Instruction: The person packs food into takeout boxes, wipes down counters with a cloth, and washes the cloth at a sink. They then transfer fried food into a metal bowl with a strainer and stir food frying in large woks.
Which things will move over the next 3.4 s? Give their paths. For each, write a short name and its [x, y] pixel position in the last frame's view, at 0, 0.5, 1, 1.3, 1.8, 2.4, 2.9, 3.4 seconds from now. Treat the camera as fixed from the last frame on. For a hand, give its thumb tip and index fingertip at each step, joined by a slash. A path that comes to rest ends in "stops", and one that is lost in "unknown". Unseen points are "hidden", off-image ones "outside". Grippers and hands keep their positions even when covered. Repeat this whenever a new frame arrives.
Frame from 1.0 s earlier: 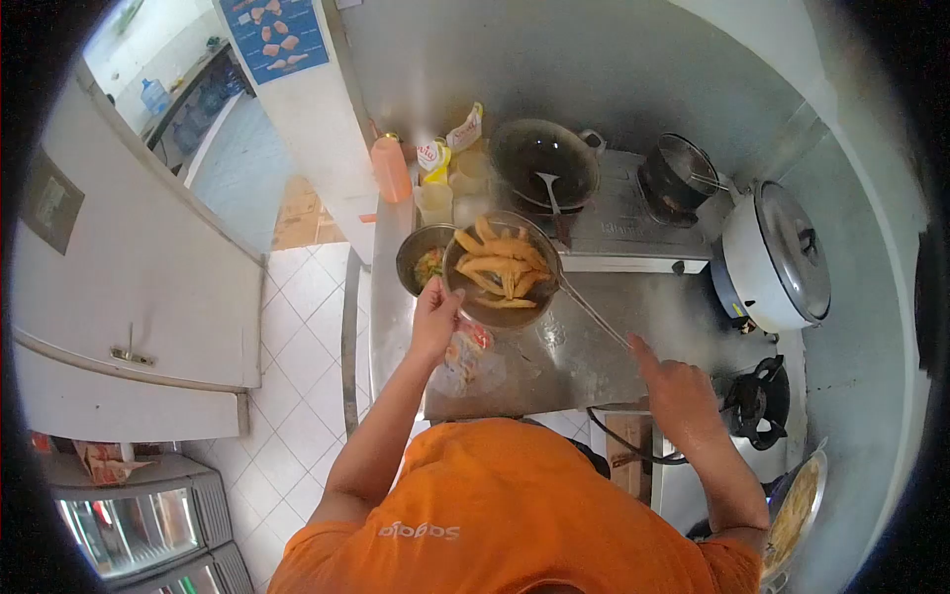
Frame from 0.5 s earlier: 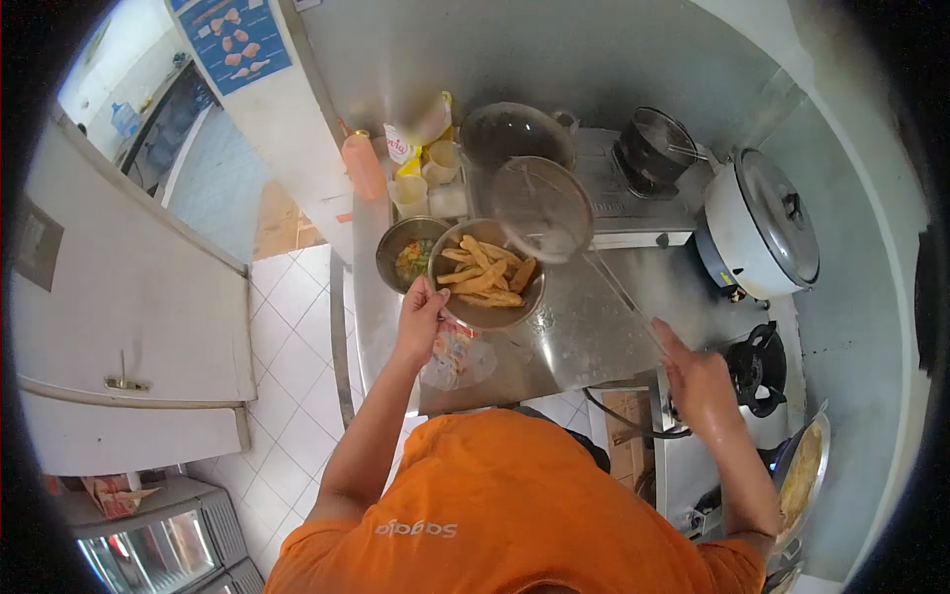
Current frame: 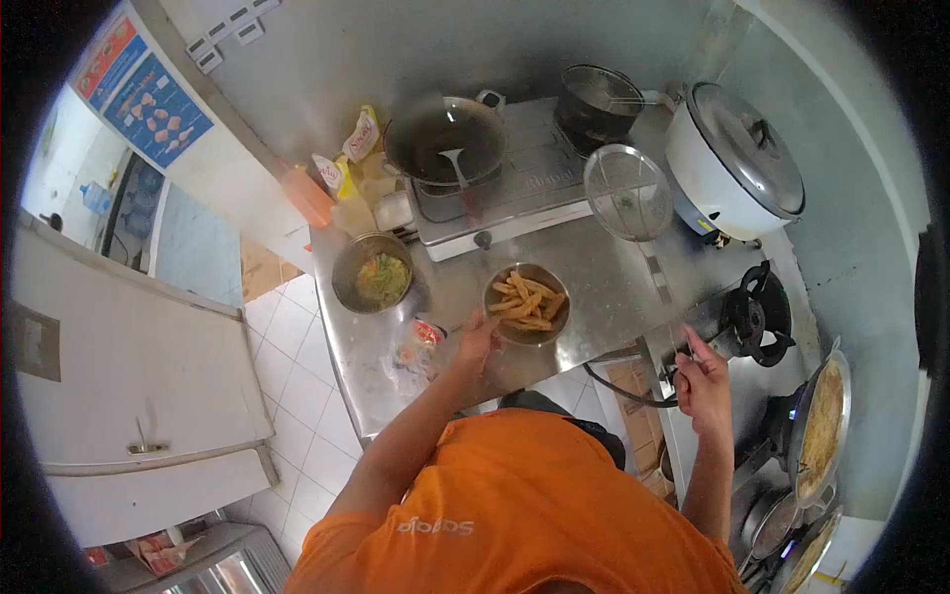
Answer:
long-handled mesh strainer: [631, 198] [828, 370] [839, 528] [833, 489] [815, 485] [813, 464] [839, 452] [841, 502]
left hand: [497, 322]/[491, 317] [502, 352]/[501, 355] [529, 435]/[525, 431] [599, 458]/[594, 454] [707, 492]/[702, 492] [713, 484]/[709, 484] [711, 489]/[706, 482] [610, 460]/[608, 456]
right hand: [681, 359]/[683, 329] [754, 508]/[768, 486] [796, 575]/[802, 570] [813, 516]/[812, 513] [814, 501]/[813, 492] [815, 475]/[815, 471] [813, 508]/[815, 502] [804, 556]/[813, 546]

